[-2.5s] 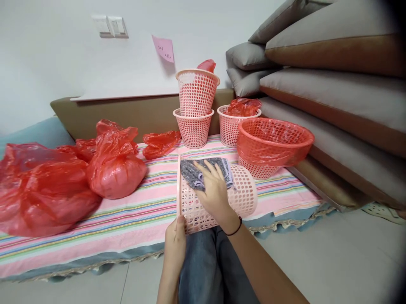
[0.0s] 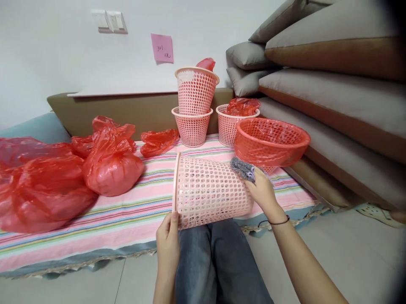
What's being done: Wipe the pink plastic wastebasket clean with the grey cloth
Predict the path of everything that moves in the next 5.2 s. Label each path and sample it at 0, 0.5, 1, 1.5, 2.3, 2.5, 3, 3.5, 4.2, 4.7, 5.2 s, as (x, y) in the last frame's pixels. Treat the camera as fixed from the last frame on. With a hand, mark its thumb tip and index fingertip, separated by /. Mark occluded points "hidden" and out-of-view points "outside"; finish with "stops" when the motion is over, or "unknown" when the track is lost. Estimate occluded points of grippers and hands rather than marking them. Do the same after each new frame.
grey cloth: (246, 171) (196, 172) (251, 180) (251, 198) (249, 184) (251, 195) (243, 205) (203, 206) (228, 162) (198, 171) (198, 199)
left hand: (177, 211)/(182, 219) (176, 215)/(179, 228) (178, 213)/(184, 223) (179, 206)/(185, 216) (175, 206)/(183, 220) (175, 206)/(182, 221) (174, 206)/(181, 220) (173, 205)/(184, 211) (171, 212)/(179, 224) (170, 211)/(177, 225) (171, 206)/(181, 203)
right hand: (243, 176)/(239, 165) (188, 186)/(179, 168) (242, 187)/(237, 170) (239, 206)/(239, 190) (239, 192)/(238, 175) (240, 204)/(239, 187) (227, 211)/(229, 192) (194, 224)/(184, 201) (223, 173)/(215, 154) (189, 184)/(179, 167) (192, 216)/(176, 199)

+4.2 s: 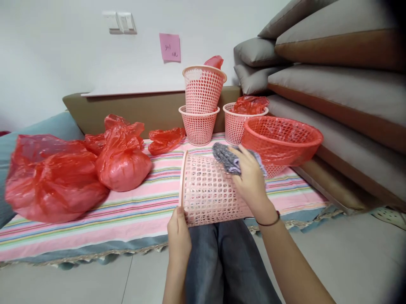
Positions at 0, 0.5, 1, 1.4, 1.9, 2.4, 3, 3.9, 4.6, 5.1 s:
grey cloth: (237, 160) (207, 168) (207, 195) (222, 195) (257, 180) (212, 183) (251, 174) (246, 158) (209, 172) (210, 181)
left hand: (181, 206)/(188, 219) (180, 206)/(186, 220) (180, 201)/(189, 199) (182, 200)/(192, 210) (187, 201)/(193, 214) (183, 202)/(191, 214) (186, 200)/(195, 208) (183, 202)/(190, 216) (182, 200)/(190, 212) (181, 195)/(191, 195)
right hand: (232, 171)/(224, 151) (197, 181)/(188, 164) (201, 211)/(186, 194) (221, 211)/(205, 197) (244, 184)/(244, 168) (208, 200)/(193, 181) (236, 177)/(233, 163) (244, 161)/(240, 158) (202, 188)/(188, 172) (207, 200)/(190, 180)

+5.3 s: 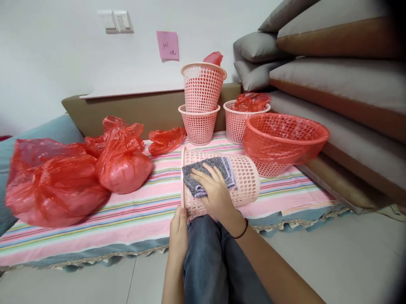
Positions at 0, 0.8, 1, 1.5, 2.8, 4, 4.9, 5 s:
pink plastic wastebasket: (218, 182) (220, 187) (221, 189) (220, 191) (221, 190) (220, 184) (221, 189) (220, 190)
grey cloth: (208, 176) (212, 177) (227, 172) (250, 169) (265, 192) (211, 177) (210, 167) (209, 167)
right hand: (207, 194)/(190, 175) (209, 196)/(193, 177) (224, 184)/(212, 166) (234, 169)/(231, 158) (251, 201)/(250, 184) (207, 195)/(194, 173) (202, 178)/(195, 161) (203, 181)/(193, 164)

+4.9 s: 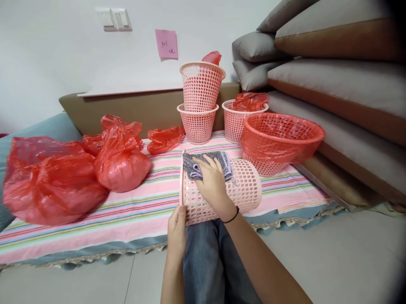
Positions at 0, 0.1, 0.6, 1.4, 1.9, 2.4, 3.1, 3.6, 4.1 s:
grey cloth: (207, 165) (207, 166) (207, 177) (252, 166) (200, 160) (257, 167) (206, 183) (261, 181) (212, 186)
left hand: (184, 205)/(192, 209) (185, 205)/(191, 211) (187, 198)/(190, 209) (188, 209)/(195, 212) (183, 210)/(189, 218) (187, 208)/(194, 215) stops
right hand: (200, 176)/(192, 159) (200, 179)/(190, 162) (202, 192)/(187, 175) (238, 169)/(234, 158) (194, 172)/(183, 158) (251, 171)/(244, 161) (200, 200)/(185, 181) (257, 192)/(250, 173) (208, 203)/(195, 183)

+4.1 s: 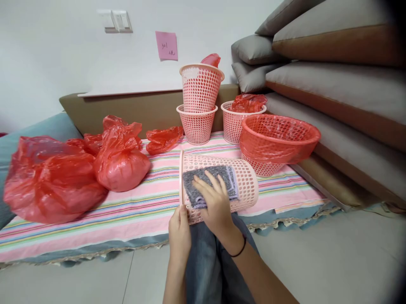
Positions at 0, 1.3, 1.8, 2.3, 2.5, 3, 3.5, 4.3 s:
grey cloth: (209, 185) (236, 173) (236, 169) (247, 156) (246, 155) (260, 178) (254, 167) (243, 177)
left hand: (184, 204)/(190, 215) (186, 203)/(191, 215) (184, 204)/(189, 217) (186, 203)/(190, 215) (186, 204)/(190, 216) (187, 187)/(189, 201) (187, 199)/(192, 206) (182, 202)/(188, 216)
right hand: (205, 202)/(192, 182) (224, 182)/(218, 164) (227, 176)/(221, 160) (243, 157)/(241, 155) (243, 156)/(240, 155) (258, 187)/(251, 169) (249, 171)/(244, 159) (229, 185)/(225, 167)

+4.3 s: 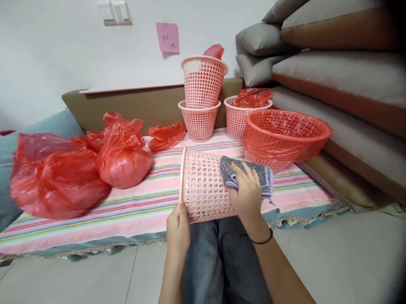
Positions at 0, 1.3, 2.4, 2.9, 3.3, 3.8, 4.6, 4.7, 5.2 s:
grey cloth: (246, 176) (216, 183) (262, 180) (260, 177) (263, 199) (248, 175) (207, 188) (206, 180) (257, 171)
left hand: (182, 201)/(189, 215) (180, 202)/(191, 213) (187, 206)/(196, 208) (182, 205)/(193, 214) (179, 203)/(191, 215) (179, 208)/(191, 219) (177, 204)/(191, 212) (176, 206)/(189, 216) (177, 211)/(191, 219)
right hand: (232, 184)/(228, 166) (209, 199)/(197, 178) (253, 187)/(252, 170) (254, 186)/(250, 167) (260, 209)/(253, 188) (235, 177)/(232, 161) (199, 202)/(186, 183) (198, 194)/(186, 174) (249, 173)/(245, 160)

